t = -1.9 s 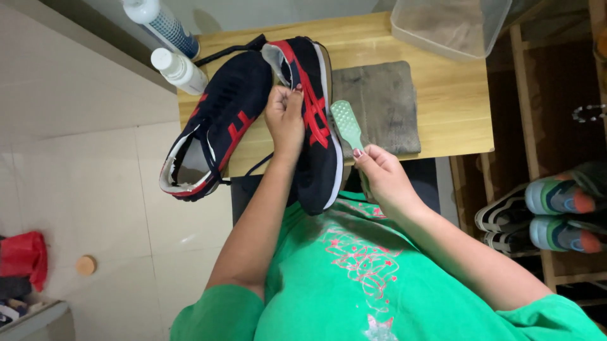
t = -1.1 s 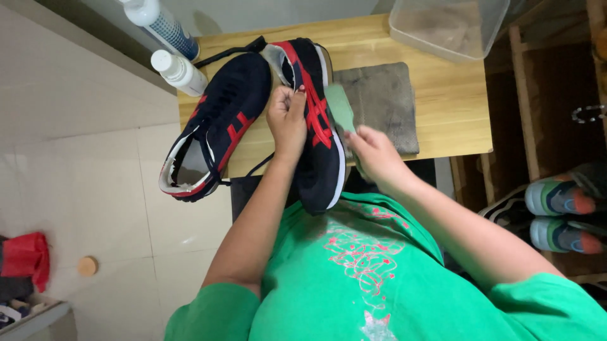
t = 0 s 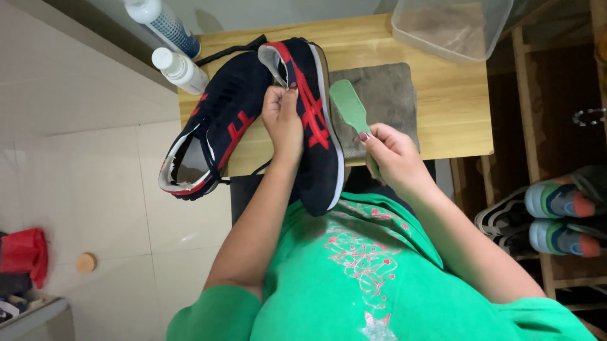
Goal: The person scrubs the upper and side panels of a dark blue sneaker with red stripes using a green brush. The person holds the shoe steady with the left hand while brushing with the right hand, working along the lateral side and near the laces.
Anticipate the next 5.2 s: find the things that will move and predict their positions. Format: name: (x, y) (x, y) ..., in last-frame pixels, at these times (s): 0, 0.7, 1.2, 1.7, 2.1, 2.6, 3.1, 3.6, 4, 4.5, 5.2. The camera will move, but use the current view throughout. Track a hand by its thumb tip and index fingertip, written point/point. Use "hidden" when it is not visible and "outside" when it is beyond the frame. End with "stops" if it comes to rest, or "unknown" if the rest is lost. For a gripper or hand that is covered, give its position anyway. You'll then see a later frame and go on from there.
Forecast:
green shoe brush: (359, 125) (352, 136) (349, 132) (346, 129) (341, 127) (338, 112) (357, 101) (341, 112) (345, 124) (355, 146) (347, 91)
left hand: (292, 88)/(291, 101) (324, 116)/(298, 111) (314, 119)/(293, 105) (313, 118)/(293, 106) (312, 119)/(293, 105) (315, 121)/(295, 104) stops
right hand: (364, 137)/(357, 143) (355, 149)/(350, 138) (352, 145)/(355, 132) (350, 142)/(352, 131) (344, 141)/(345, 129) (339, 128)/(341, 117) (358, 118)/(362, 102) (344, 122)/(344, 113) (348, 134)/(346, 125) (357, 156)/(354, 146) (349, 105)/(349, 92)

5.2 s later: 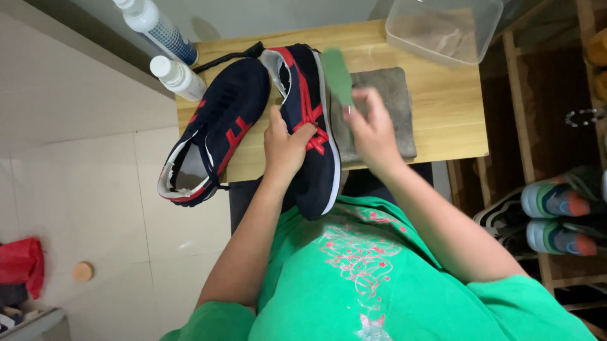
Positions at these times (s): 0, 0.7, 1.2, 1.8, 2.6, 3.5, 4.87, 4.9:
green shoe brush: (345, 97) (340, 131) (355, 167) (343, 129) (358, 128) (345, 136) (367, 207) (366, 212)
left hand: (314, 128)/(293, 113) (313, 128)/(289, 113) (313, 127)/(292, 114) (313, 125)/(292, 111) (310, 118)/(289, 107) (311, 117)/(289, 105) (304, 117)/(286, 111) (303, 117)/(286, 112)
right hand: (347, 110)/(347, 97) (346, 142)/(341, 132) (359, 180)/(355, 170) (347, 139)/(346, 131) (364, 141)/(360, 124) (353, 149)/(347, 131) (390, 222)/(375, 207) (388, 226)/(373, 211)

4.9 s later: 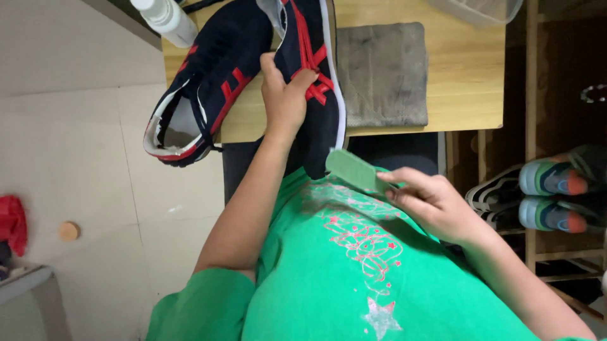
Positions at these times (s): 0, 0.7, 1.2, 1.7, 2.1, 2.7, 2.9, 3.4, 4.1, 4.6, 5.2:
green shoe brush: (372, 180) (400, 108) (396, 119) outside outside outside outside (493, 9) (515, 7) (504, 14) (519, 15)
left hand: (310, 71)/(290, 63) (310, 69)/(290, 62) (327, 94)/(322, 76) (330, 124)/(331, 110) (319, 123)/(327, 110) (325, 125)/(335, 109) (316, 126)/(329, 107) (323, 127)/(335, 109) (331, 132)/(336, 110) stops
right hand: (395, 196)/(379, 179) (411, 130)/(408, 102) (402, 134)/(398, 117) (494, 1)/(483, 9) outside outside (515, 15)/(517, 1) (509, 26)/(517, 9) (516, 30)/(523, 21) (519, 44)/(527, 22) (526, 40)/(549, 12)

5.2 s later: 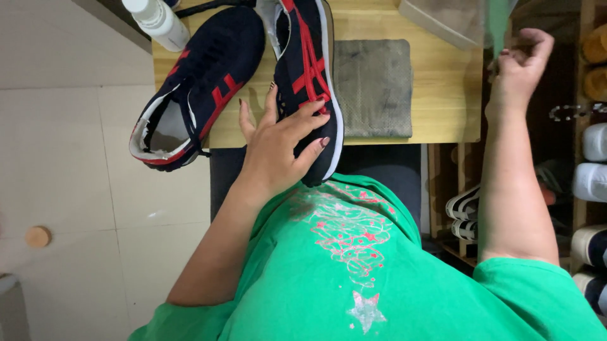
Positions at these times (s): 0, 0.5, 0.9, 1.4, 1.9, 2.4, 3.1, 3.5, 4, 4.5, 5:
green shoe brush: (497, 36) (409, 94) (409, 105) (375, 162) (367, 180) (372, 180) (386, 164) (382, 146) (381, 137) (381, 117) (376, 104)
right hand: (503, 59)/(523, 35) (422, 110)/(430, 88) (429, 123)/(416, 104) (391, 170)/(389, 154) (380, 188)/(377, 173) (386, 189)/(385, 173) (401, 173)/(401, 158) (397, 152)/(396, 141) (396, 141)/(392, 132) (396, 118)/(393, 108) (394, 103)/(385, 92)

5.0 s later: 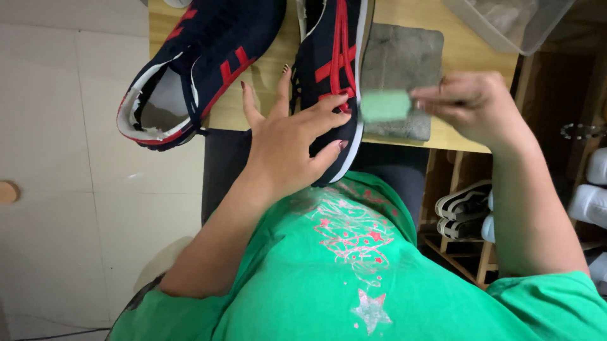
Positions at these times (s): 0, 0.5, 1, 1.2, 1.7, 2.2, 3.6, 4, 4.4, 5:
green shoe brush: (401, 104) (400, 105) (399, 61) (410, 67) (398, 116) (400, 140) (393, 133) (396, 127) (399, 113) (392, 147)
right hand: (421, 106)/(414, 93) (420, 108)/(410, 94) (413, 66)/(414, 56) (425, 74)/(426, 63) (413, 122)/(410, 106) (414, 150)/(416, 137) (411, 141)/(405, 124) (414, 133)/(409, 118) (413, 120)/(413, 107) (409, 153)/(404, 136)

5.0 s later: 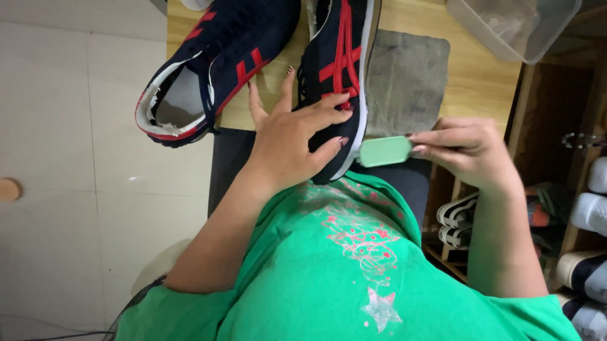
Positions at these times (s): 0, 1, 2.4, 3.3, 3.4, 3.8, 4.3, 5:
green shoe brush: (399, 149) (390, 155) (380, 154) (390, 142) (399, 126) (388, 105) (392, 49) (403, 84)
right hand: (416, 155)/(411, 138) (405, 149)/(403, 144) (397, 132)/(377, 143) (413, 121)/(395, 132) (420, 95)/(403, 111) (394, 79)/(389, 82) (406, 24)/(396, 22) (413, 72)/(410, 66)

